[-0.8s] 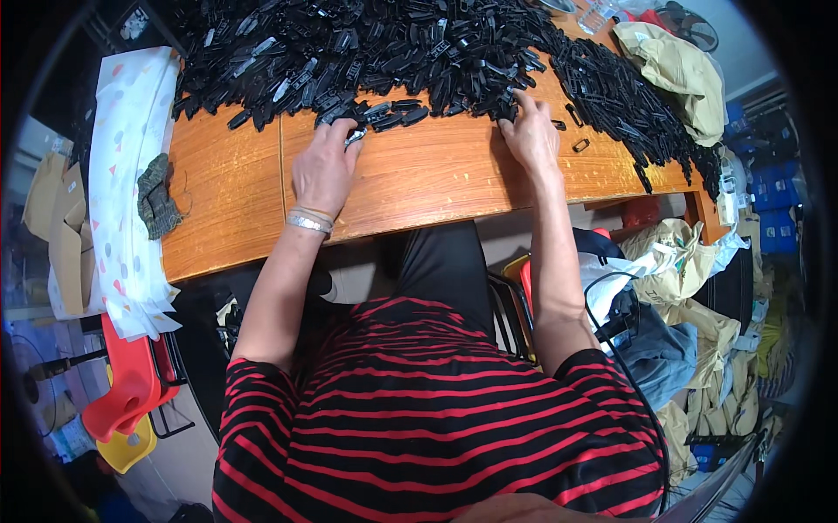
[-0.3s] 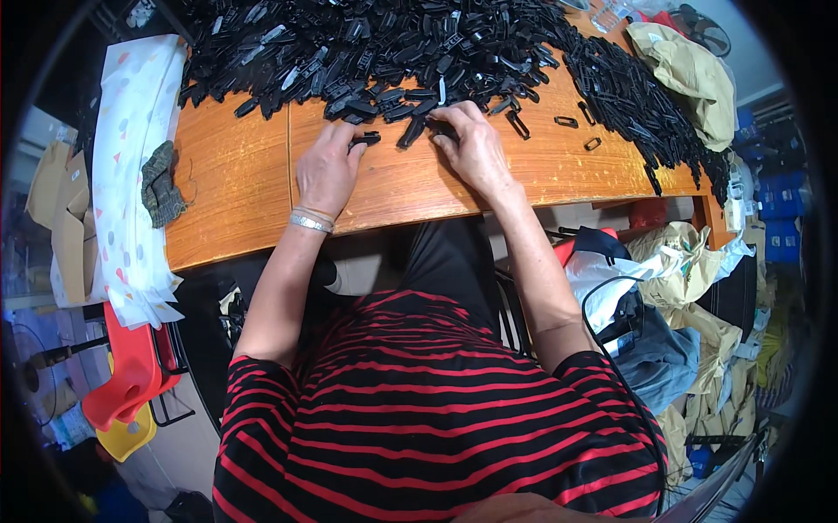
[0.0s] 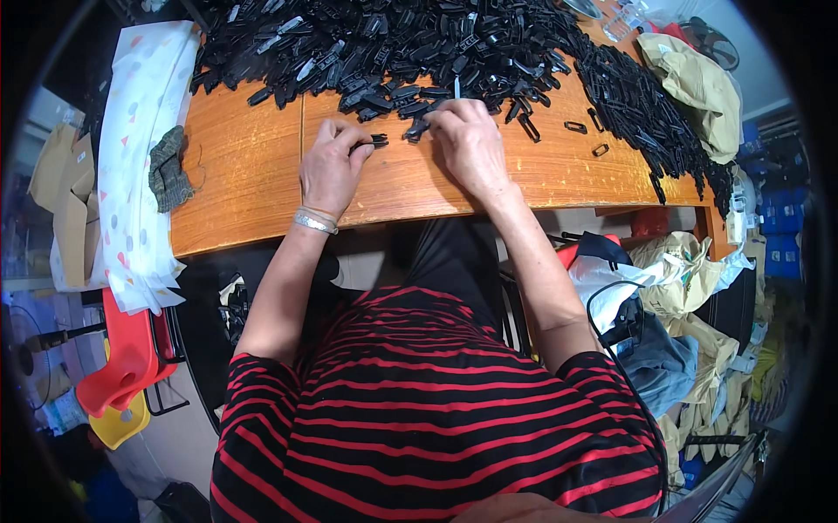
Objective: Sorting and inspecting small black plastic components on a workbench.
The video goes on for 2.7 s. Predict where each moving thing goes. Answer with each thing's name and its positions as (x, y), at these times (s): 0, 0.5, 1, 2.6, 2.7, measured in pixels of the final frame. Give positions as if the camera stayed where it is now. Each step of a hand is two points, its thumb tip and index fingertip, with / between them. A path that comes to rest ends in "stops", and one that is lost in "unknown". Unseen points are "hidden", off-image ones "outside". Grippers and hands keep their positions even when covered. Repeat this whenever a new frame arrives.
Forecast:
small bunch of black plastic clips: (376, 140) (369, 143) (368, 143) (344, 164) (341, 165)
black plastic clip: (445, 135) (431, 151) (416, 168) (378, 157) (376, 155)
black plastic clip: (416, 129) (411, 134) (387, 174) hidden hidden
right hand: (439, 128)/(433, 114) (422, 131)/(417, 123) (436, 141)/(430, 135) (385, 177)/(382, 156) (386, 175)/(384, 154)

